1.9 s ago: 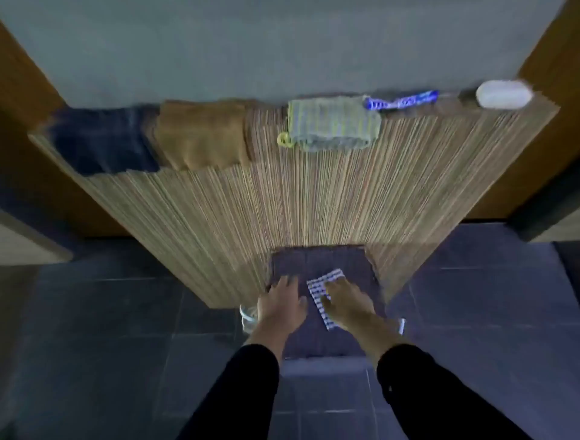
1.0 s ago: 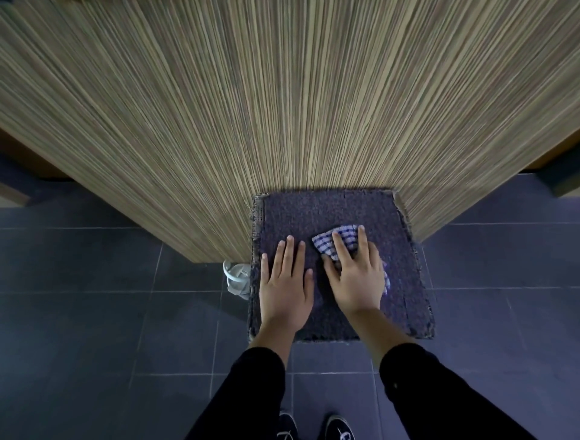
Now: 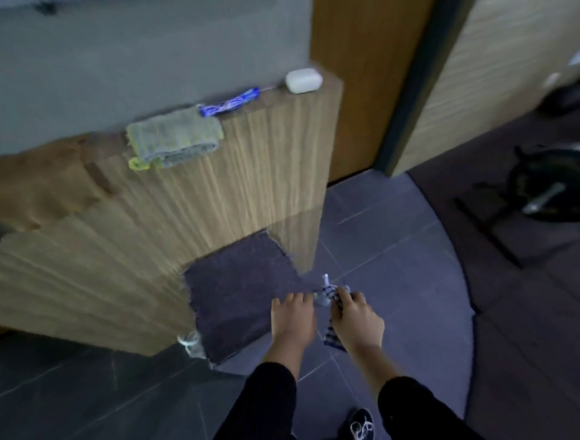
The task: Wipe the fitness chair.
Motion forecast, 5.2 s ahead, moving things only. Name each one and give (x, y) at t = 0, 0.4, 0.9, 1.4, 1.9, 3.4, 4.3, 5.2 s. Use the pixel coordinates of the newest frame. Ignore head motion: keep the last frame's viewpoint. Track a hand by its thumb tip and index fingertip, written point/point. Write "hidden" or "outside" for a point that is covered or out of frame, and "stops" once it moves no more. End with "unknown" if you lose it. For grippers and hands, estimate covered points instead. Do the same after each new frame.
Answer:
blue and white checkered towel: (333, 311) (506, 360) outside outside outside hidden hidden hidden
left hand: (311, 307)/(309, 296) (477, 338)/(469, 324) outside outside outside unknown
right hand: (336, 304)/(338, 294) (522, 347)/(525, 342) outside outside unknown

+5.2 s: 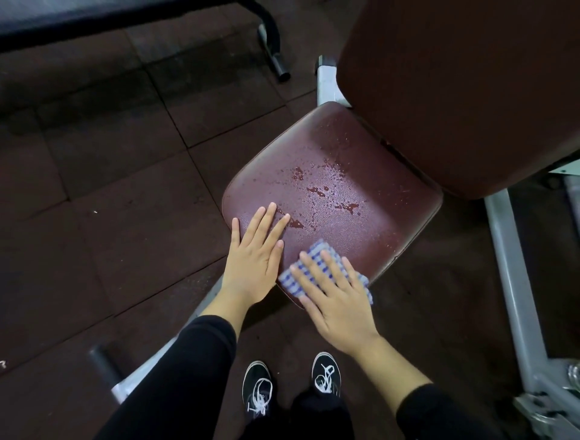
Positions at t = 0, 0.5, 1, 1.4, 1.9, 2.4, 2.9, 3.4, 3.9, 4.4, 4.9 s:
blue and white checkered towel: (321, 271) (319, 263) (376, 231) (371, 208) (381, 222) (402, 217) (410, 194) (360, 166) (354, 161) (306, 134) (313, 115)
left hand: (278, 240)/(283, 214) (277, 240)/(282, 213) (327, 233)/(323, 205) (325, 230)/(324, 202) (325, 231)/(324, 203) (325, 232)/(324, 204) (325, 232)/(324, 204) (324, 227)/(318, 199) (282, 183)/(272, 160) stops
right hand: (305, 292)/(298, 263) (298, 281)/(291, 251) (360, 245)/(368, 218) (355, 220)/(356, 195) (362, 231)/(366, 206) (385, 231)/(393, 206) (394, 205)/(402, 181) (344, 179)/(340, 152) (342, 176)/(338, 155) (294, 149)/(286, 133) (295, 122)/(293, 116)

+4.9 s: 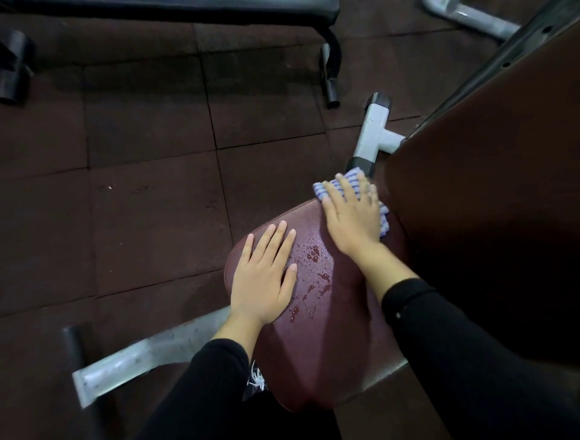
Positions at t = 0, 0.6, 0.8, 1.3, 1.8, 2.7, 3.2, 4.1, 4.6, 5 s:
blue and white checkered towel: (348, 192) (342, 196) (351, 236) (368, 264) (347, 314) (314, 286) (306, 221) (226, 268) (234, 248) (264, 237)
left hand: (291, 262)/(290, 230) (291, 263)/(290, 231) (292, 263)/(290, 230) (275, 265)/(272, 234) (273, 265)/(273, 237) (268, 262)/(272, 235) (265, 262)/(253, 234) (259, 335)/(229, 316) (258, 336)/(230, 314) (253, 340)/(230, 315)
right hand: (326, 197)/(327, 183) (320, 206)/(320, 193) (340, 255)/(337, 229) (350, 278)/(360, 247) (337, 333)/(329, 301) (294, 304)/(295, 270) (290, 238)/(283, 213) (228, 294)/(216, 287) (233, 274)/(219, 259) (266, 257)/(248, 238)

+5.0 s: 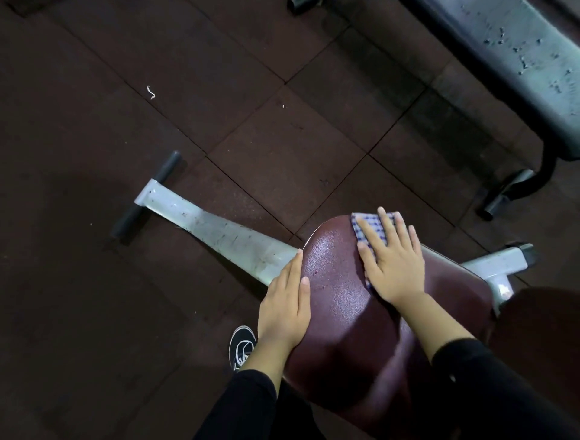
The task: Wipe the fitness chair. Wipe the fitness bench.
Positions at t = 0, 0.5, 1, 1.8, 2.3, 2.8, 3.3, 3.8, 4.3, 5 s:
blue and white checkered towel: (376, 232) (315, 248) (324, 228) (359, 246) (364, 259) (451, 245) (206, 307) outside outside outside
left hand: (304, 279)/(300, 250) (279, 314)/(280, 293) (273, 318)/(276, 300) (288, 298)/(284, 277) (320, 259)/(317, 235) (383, 235)/(361, 219) (60, 310)/(104, 242) outside outside outside
right hand: (364, 244)/(363, 222) (296, 269)/(291, 256) (306, 251)/(305, 244) (335, 253)/(347, 231) (376, 266)/(378, 229) (482, 229)/(469, 196) (204, 281)/(232, 221) outside outside outside

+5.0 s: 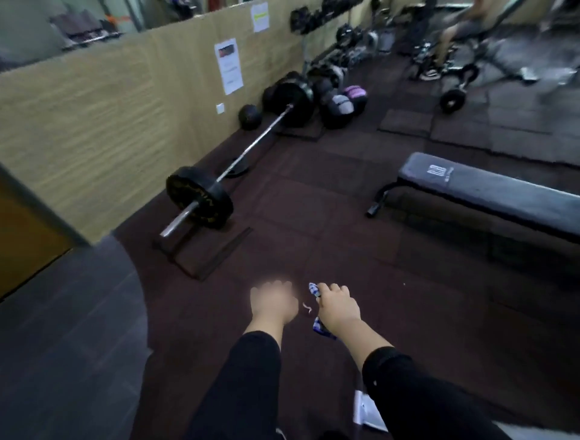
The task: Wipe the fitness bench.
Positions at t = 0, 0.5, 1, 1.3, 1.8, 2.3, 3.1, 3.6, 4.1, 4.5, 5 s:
blue and white checkered towel: (317, 307) (398, 243) (443, 203) (464, 187) (519, 189) outside outside outside outside outside outside
left hand: (292, 292)/(288, 284) (388, 218)/(390, 214) (442, 176)/(443, 176) (466, 160)/(469, 162) (524, 168)/(527, 173) outside outside outside outside stops
right hand: (319, 297)/(320, 286) (406, 238)/(411, 234) (450, 197)/(457, 196) (475, 180)/(481, 182) (532, 184)/(542, 187) outside outside outside outside outside outside

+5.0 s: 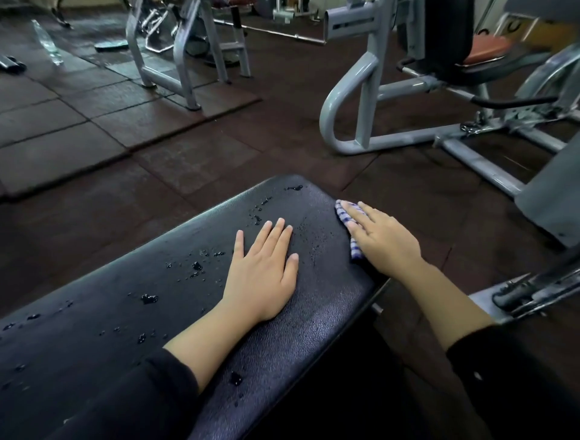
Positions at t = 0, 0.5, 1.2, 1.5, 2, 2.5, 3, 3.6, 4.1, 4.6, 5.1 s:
blue and white checkered towel: (351, 225) (322, 217) (334, 212) (314, 233) (263, 217) (289, 191) (271, 194) (255, 197) (267, 229) (253, 220) (196, 228)
left hand: (294, 253)/(289, 220) (290, 253)/(284, 218) (289, 254)/(283, 218) (274, 237)/(269, 210) (224, 223)/(212, 199) (223, 224)/(214, 200) (221, 225)/(212, 202) (223, 224)/(212, 204) (212, 231)/(200, 205) (152, 278)/(131, 248) (149, 278)/(119, 248)
right hand: (353, 221)/(350, 206) (320, 222)/(313, 199) (334, 215)/(329, 193) (303, 247)/(292, 218) (244, 225)/(232, 205) (288, 189)/(281, 180) (259, 182)/(250, 187) (245, 184)/(241, 187) (248, 240)/(242, 212) (236, 227)/(226, 204) (155, 238)/(146, 225)

